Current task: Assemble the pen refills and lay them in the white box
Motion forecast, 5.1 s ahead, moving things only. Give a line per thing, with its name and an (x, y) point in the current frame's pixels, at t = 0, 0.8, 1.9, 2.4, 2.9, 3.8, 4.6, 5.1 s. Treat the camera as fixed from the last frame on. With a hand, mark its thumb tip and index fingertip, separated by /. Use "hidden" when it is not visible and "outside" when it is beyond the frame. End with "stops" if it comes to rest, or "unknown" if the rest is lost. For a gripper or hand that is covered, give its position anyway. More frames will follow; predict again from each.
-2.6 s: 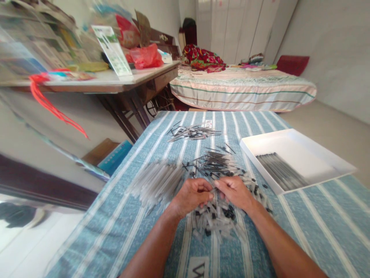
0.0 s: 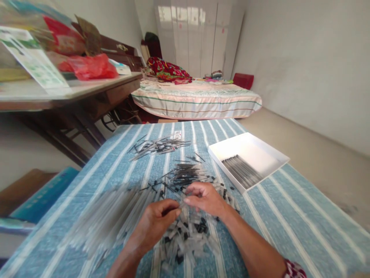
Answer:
translucent pen barrel: (182, 203) (182, 198) (159, 199) (160, 199) (161, 199) (168, 202) (167, 203) (167, 200)
left hand: (181, 212)/(181, 216) (180, 209)/(180, 209) (169, 202)/(166, 201) (169, 202)/(167, 201) (169, 201)/(167, 201) (171, 202)/(170, 201) (172, 202)/(170, 204) (174, 199)/(171, 203)
right hand: (184, 203)/(188, 200) (188, 198)/(190, 201) (195, 212)/(196, 215) (191, 214)/(194, 215) (191, 212)/(193, 213) (187, 208)/(188, 212) (186, 209)/(184, 211) (183, 206)/(183, 207)

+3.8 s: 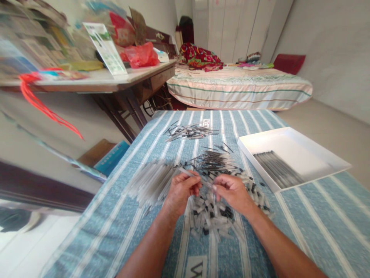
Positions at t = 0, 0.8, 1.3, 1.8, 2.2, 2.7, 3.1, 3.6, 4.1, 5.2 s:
translucent pen barrel: (198, 178) (197, 179) (197, 176) (239, 152) (281, 156) (284, 161) hidden hidden hidden hidden
left hand: (201, 178)/(200, 178) (202, 179)/(199, 180) (203, 177)/(201, 180) (207, 177)/(206, 179) (202, 175)/(201, 178) (196, 174)/(196, 176) (190, 177)/(191, 180) (181, 177)/(183, 179) (189, 177)/(188, 179) (196, 176)/(195, 177)
right hand: (214, 188)/(215, 191) (213, 188)/(211, 189) (211, 185)/(211, 186) (248, 162)/(247, 165) (291, 163)/(290, 166) (291, 169)/(294, 173) (255, 170)/(253, 172) (218, 192)/(220, 197) (225, 190)/(225, 193) (221, 186)/(220, 188)

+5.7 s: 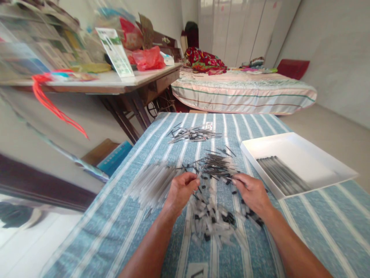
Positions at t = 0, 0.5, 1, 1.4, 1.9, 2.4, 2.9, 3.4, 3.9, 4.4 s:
translucent pen barrel: (190, 181) (193, 184) (194, 186) (201, 196) (202, 185) (207, 188) (213, 197) (216, 198) stops
thin black pen refill: (227, 177) (232, 179) (230, 182) (222, 191) hidden hidden hidden hidden hidden hidden
left hand: (199, 182)/(200, 183) (202, 186)/(204, 185) (202, 188)/(204, 190) (208, 199)/(213, 202) (207, 186)/(207, 184) (213, 191)/(212, 190) (219, 202)/(220, 204) (219, 204)/(220, 204) (217, 206)/(218, 207) (217, 208)/(218, 208)
right hand: (235, 181)/(231, 181) (243, 181)/(239, 183) (245, 183)/(241, 185) (237, 187)/(233, 190) (240, 185)/(233, 187) (231, 193)/(228, 196) (233, 194)/(230, 192) (230, 197)/(228, 196) (226, 199)/(227, 201) (227, 203)/(226, 200)

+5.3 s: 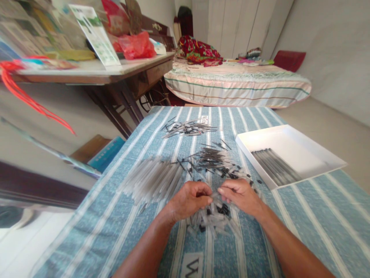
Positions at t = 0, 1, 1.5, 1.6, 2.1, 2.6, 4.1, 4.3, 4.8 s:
translucent pen barrel: (212, 194) (213, 194) (213, 194) (214, 193) (216, 190) (215, 188) (198, 171) stops
left hand: (214, 202)/(212, 202) (214, 202)/(212, 202) (212, 200)/(211, 202) (211, 199)/(212, 203) (213, 196)/(213, 200) (209, 196)/(208, 202) (199, 175)/(197, 165) (201, 176)/(199, 168) (205, 179)/(201, 173)
right hand: (220, 190)/(225, 201) (220, 188)/(227, 203) (218, 189)/(226, 201) (218, 188)/(228, 200) (219, 183)/(228, 197) (226, 176)/(231, 191) (217, 200)/(220, 203) (213, 204)/(217, 205) (211, 202)/(216, 203)

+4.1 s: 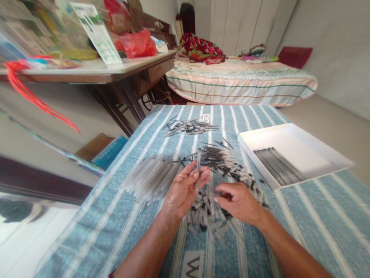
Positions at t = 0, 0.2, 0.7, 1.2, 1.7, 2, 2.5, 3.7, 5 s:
translucent pen barrel: (198, 170) (199, 169) (198, 172) (202, 177) (198, 178) (198, 178) (199, 178) (283, 155) (280, 161)
translucent pen cap: hidden (214, 200) (212, 196) (213, 191) hidden hidden hidden hidden hidden
left hand: (200, 174)/(198, 164) (202, 174)/(199, 167) (205, 177)/(202, 171) (209, 184)/(208, 179) (206, 184)/(205, 183) (207, 184)/(206, 183) (207, 184)/(206, 185) (208, 180)/(207, 184) (175, 169)/(178, 174)
right hand: (218, 199)/(220, 202) (214, 203)/(218, 204) (212, 201)/(216, 202) (215, 196)/(217, 200) (215, 196)/(216, 200) (215, 196)/(216, 200) (213, 194)/(215, 200) (293, 161)/(293, 168) (280, 162)/(284, 165)

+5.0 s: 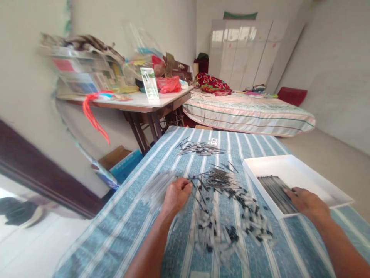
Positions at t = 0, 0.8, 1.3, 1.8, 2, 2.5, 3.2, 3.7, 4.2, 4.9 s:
translucent pen barrel: hidden hidden (193, 196) (198, 197) (198, 198) (200, 199) (202, 190) (201, 190) (205, 194) (205, 194)
thin black pen refill: hidden hidden hidden hidden (222, 185) (213, 192) hidden hidden hidden hidden
left hand: (190, 184)/(191, 189) (188, 201)/(191, 205) (197, 196)/(199, 198) (205, 201)/(206, 203) (205, 200)/(206, 202) (206, 202)/(208, 204) (207, 194)/(206, 193) (206, 192)/(205, 190) (211, 197)/(208, 198) (212, 197)/(211, 199)
right hand: (286, 190)/(291, 194) (235, 191)/(232, 192) (225, 190)/(224, 193) (230, 188)/(228, 192) (228, 187)/(225, 190) (225, 187)/(221, 189) (218, 199)/(219, 203) (212, 199)/(210, 202) (218, 184)/(217, 184) (215, 189)/(213, 188)

